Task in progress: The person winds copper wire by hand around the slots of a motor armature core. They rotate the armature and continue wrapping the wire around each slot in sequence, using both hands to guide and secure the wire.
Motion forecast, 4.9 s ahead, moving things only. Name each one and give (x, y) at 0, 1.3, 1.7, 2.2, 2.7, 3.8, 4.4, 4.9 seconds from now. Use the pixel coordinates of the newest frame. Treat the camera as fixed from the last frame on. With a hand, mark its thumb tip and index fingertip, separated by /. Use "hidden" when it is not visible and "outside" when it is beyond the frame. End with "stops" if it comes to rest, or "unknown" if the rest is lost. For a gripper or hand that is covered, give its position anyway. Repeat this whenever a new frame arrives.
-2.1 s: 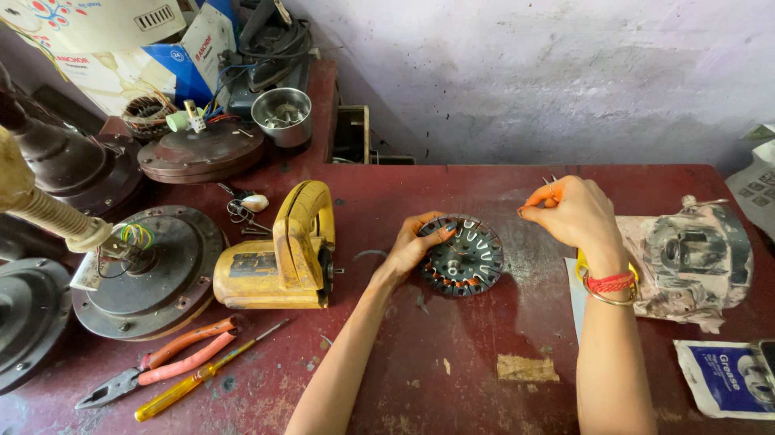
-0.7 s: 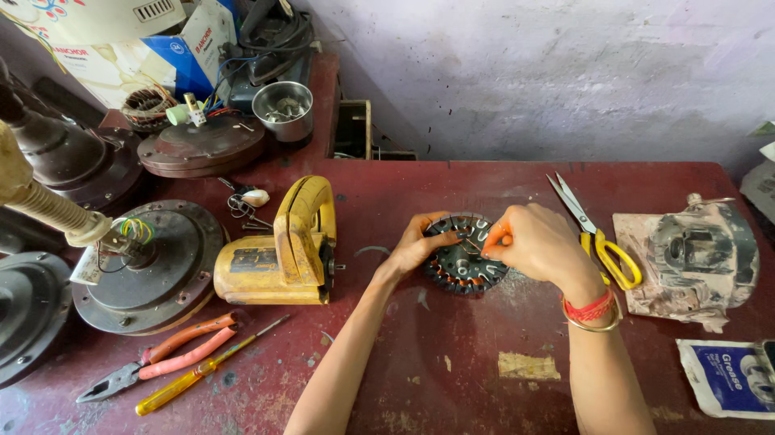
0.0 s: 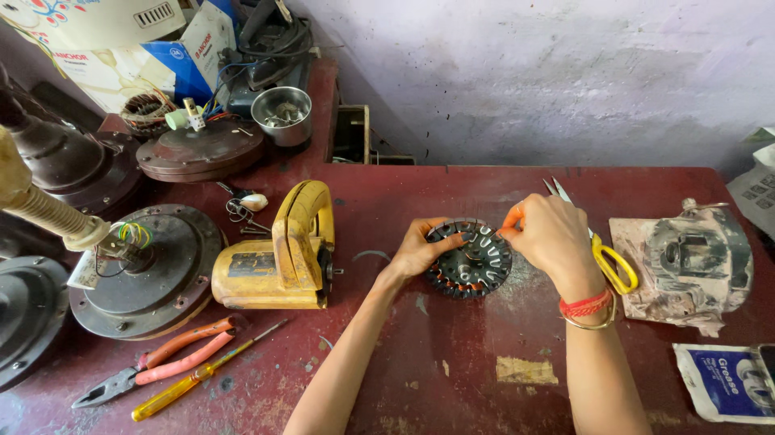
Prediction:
thin copper wire: (494, 234) (469, 216) (457, 212) (459, 225) (476, 247) (500, 240) (483, 221) (475, 218)
right hand: (503, 232)/(508, 228) (475, 216)/(487, 213) (463, 208)/(475, 208) (467, 225)/(467, 218) (486, 250)/(487, 245) (510, 239)/(512, 233) (491, 222)/(495, 215) (482, 214)/(487, 208)

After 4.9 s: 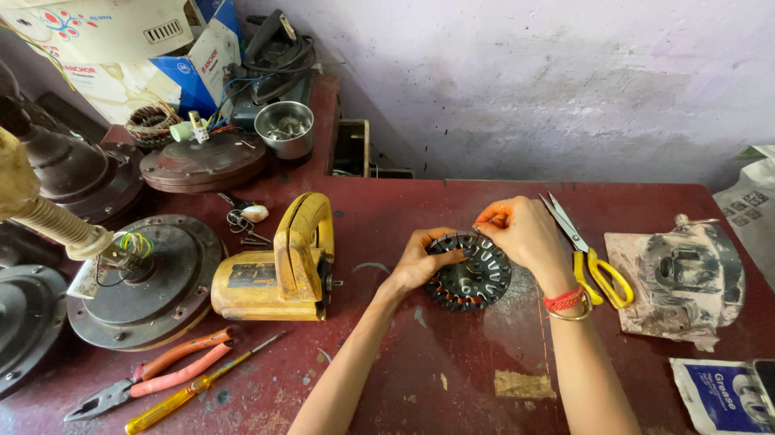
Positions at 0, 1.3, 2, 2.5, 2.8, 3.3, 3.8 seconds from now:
thin copper wire: (472, 230) (463, 228) (458, 234) (473, 255) (467, 256) (470, 261) (487, 243)
left hand: (463, 255)/(467, 241) (450, 238)/(462, 239) (449, 237)/(458, 241) (439, 237)/(462, 232) (446, 232)/(460, 238) (454, 246)/(460, 245) (460, 252)/(452, 244)
right hand: (480, 227)/(484, 221) (472, 223)/(466, 210) (465, 234)/(456, 215) (480, 264)/(472, 244) (483, 261)/(473, 253) (488, 261)/(478, 254) (497, 243)/(494, 243)

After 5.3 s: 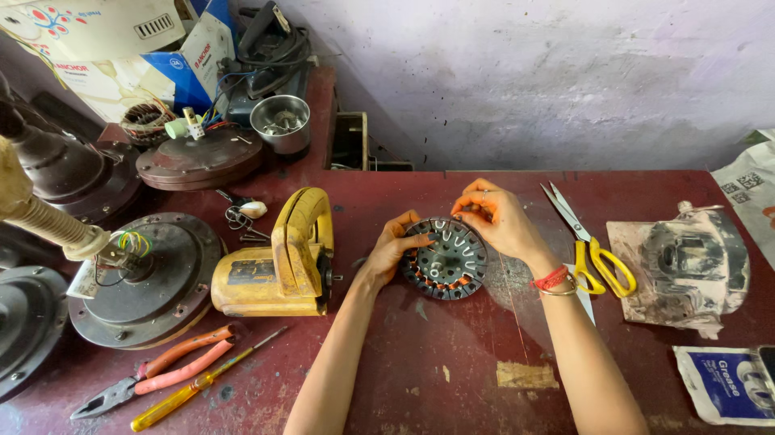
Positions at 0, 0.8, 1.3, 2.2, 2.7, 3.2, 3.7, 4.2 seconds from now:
thin copper wire: (500, 268) (498, 257) (548, 249) (485, 253) (455, 255) (454, 214) (454, 218) (442, 246)
left hand: (433, 239)/(423, 233) (433, 240)/(425, 232) (439, 241)/(431, 234) (423, 236)/(416, 230) (429, 237)/(421, 232) (433, 241)/(425, 233) (434, 241)/(427, 232) (440, 243)/(441, 227)
right hand: (460, 217)/(459, 215) (522, 284)/(524, 268) (636, 264)/(622, 230) (567, 254)/(566, 168) (458, 249)/(461, 247) (462, 209)/(462, 204) (468, 213)/(469, 209) (449, 247)/(450, 234)

